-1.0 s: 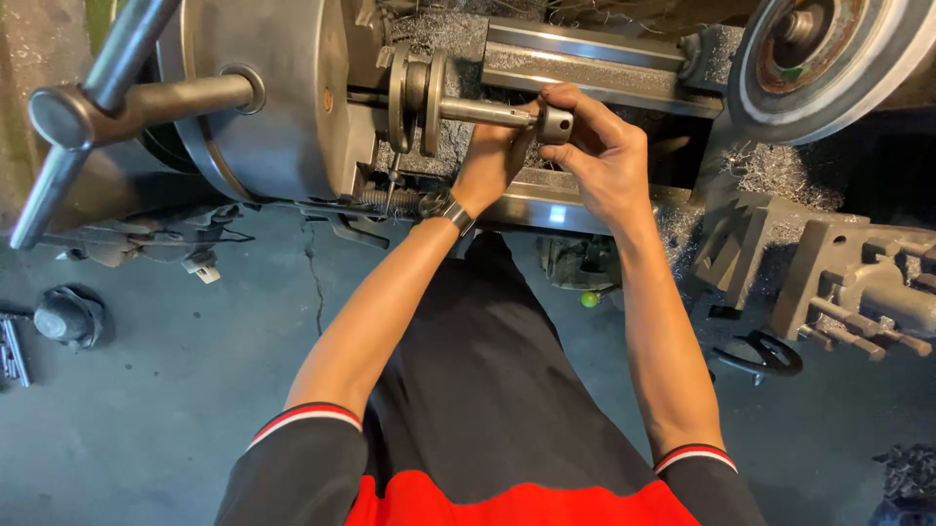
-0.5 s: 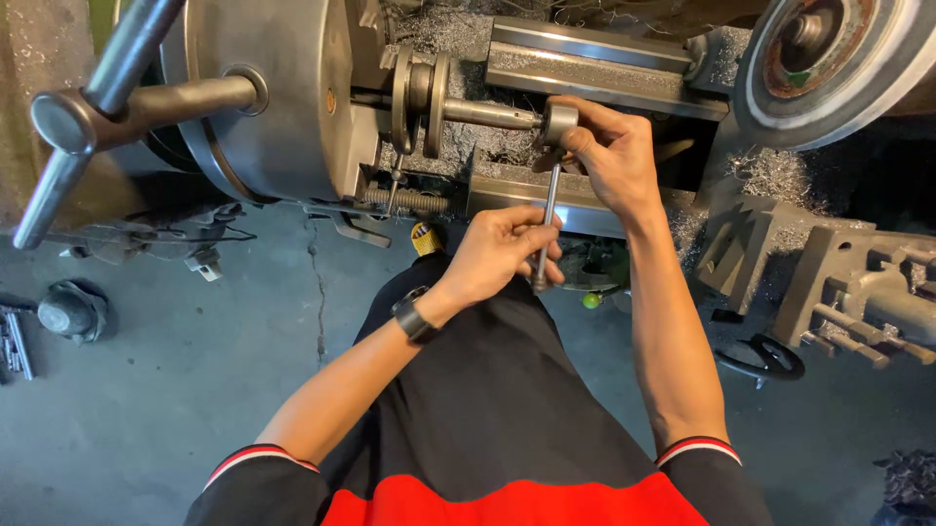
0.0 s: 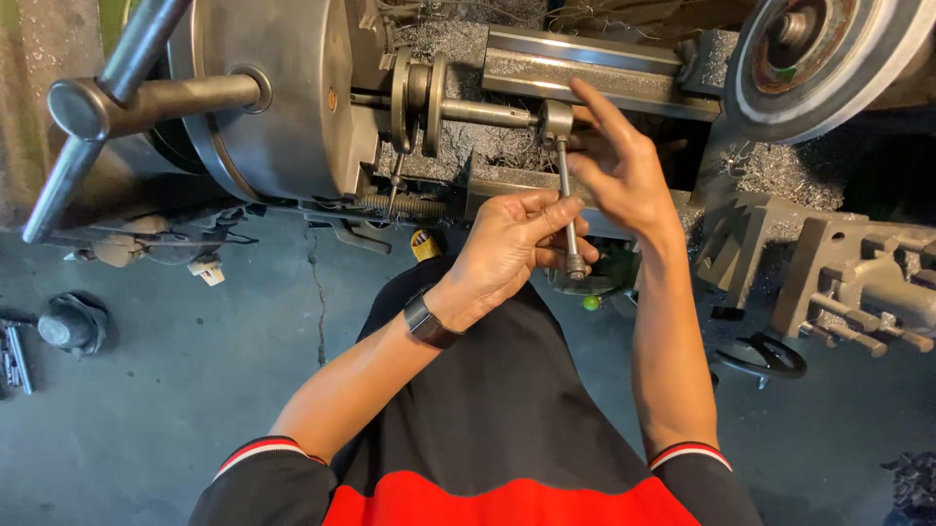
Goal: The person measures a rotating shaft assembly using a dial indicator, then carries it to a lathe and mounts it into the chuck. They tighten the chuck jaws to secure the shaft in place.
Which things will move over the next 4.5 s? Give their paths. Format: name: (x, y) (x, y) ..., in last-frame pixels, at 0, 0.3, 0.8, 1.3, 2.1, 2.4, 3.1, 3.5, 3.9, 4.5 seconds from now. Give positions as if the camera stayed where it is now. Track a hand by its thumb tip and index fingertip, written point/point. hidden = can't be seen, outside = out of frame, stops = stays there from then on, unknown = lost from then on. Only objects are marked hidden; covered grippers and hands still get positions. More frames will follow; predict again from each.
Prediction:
steel collar with lever rod: (563, 172) (570, 152) (573, 89) (578, 125) (564, 75) (560, 78) (556, 91) (545, 116) (543, 167) (557, 163)
left hand: (568, 200)/(576, 216) (542, 186)/(577, 196) (492, 194)/(512, 199) (491, 197)/(510, 201) (502, 178)/(516, 181) (514, 174)/(530, 180) (492, 172)/(499, 171) (470, 182)/(478, 179) (486, 214)/(492, 204) (271, 84)/(144, 58)
right hand: (566, 147)/(575, 80) (554, 139)/(554, 90) (557, 115)/(556, 134) (542, 143)/(545, 96) (561, 90)/(555, 128) (557, 82)/(541, 104) (572, 123)/(579, 66) (569, 115)/(551, 111) (566, 135)/(534, 146) (527, 269)/(538, 222)

